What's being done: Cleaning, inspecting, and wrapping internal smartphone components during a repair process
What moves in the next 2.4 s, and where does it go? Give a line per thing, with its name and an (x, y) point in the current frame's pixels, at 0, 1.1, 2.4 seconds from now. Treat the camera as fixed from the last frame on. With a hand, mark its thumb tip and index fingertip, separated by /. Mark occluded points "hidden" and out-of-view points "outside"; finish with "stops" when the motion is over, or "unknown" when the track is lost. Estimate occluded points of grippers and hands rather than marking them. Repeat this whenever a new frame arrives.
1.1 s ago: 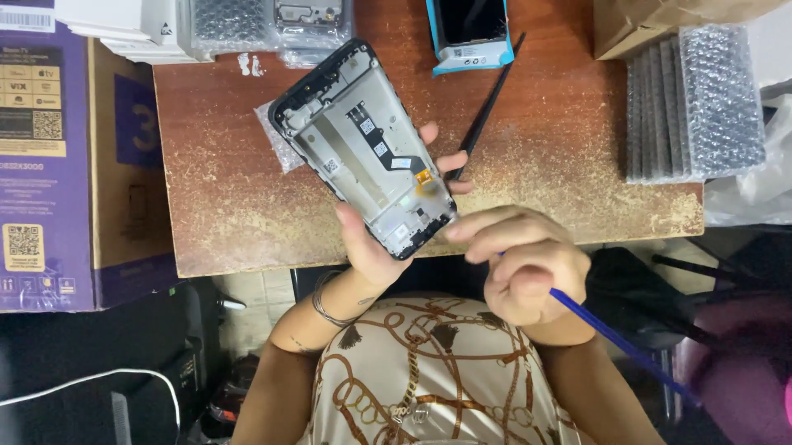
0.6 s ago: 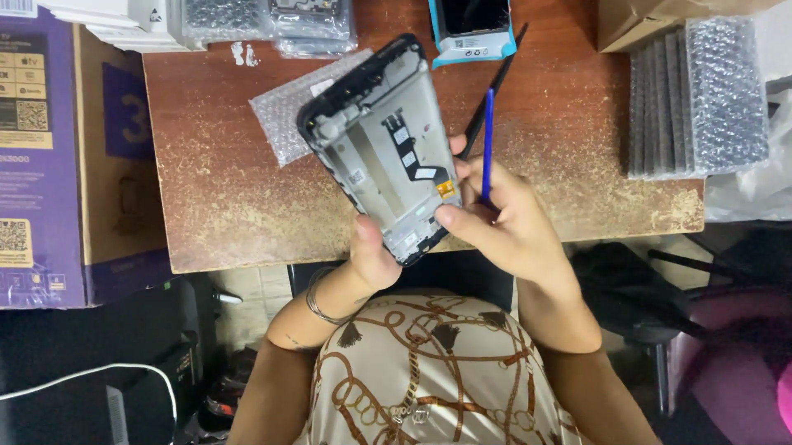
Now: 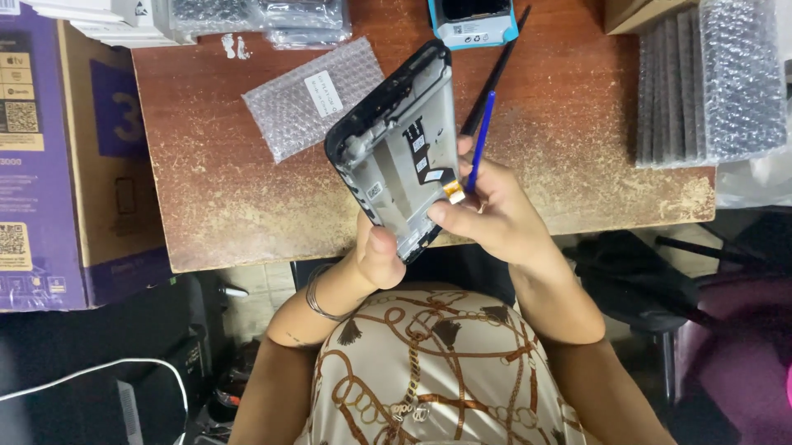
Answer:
smartphone display frame with flex cable: (398, 151) (405, 156) (377, 145)
thin blue pry tool: (479, 148) (471, 153) (483, 206)
left hand: (384, 225)/(439, 147) (386, 226)/(452, 168) (387, 229)/(412, 134)

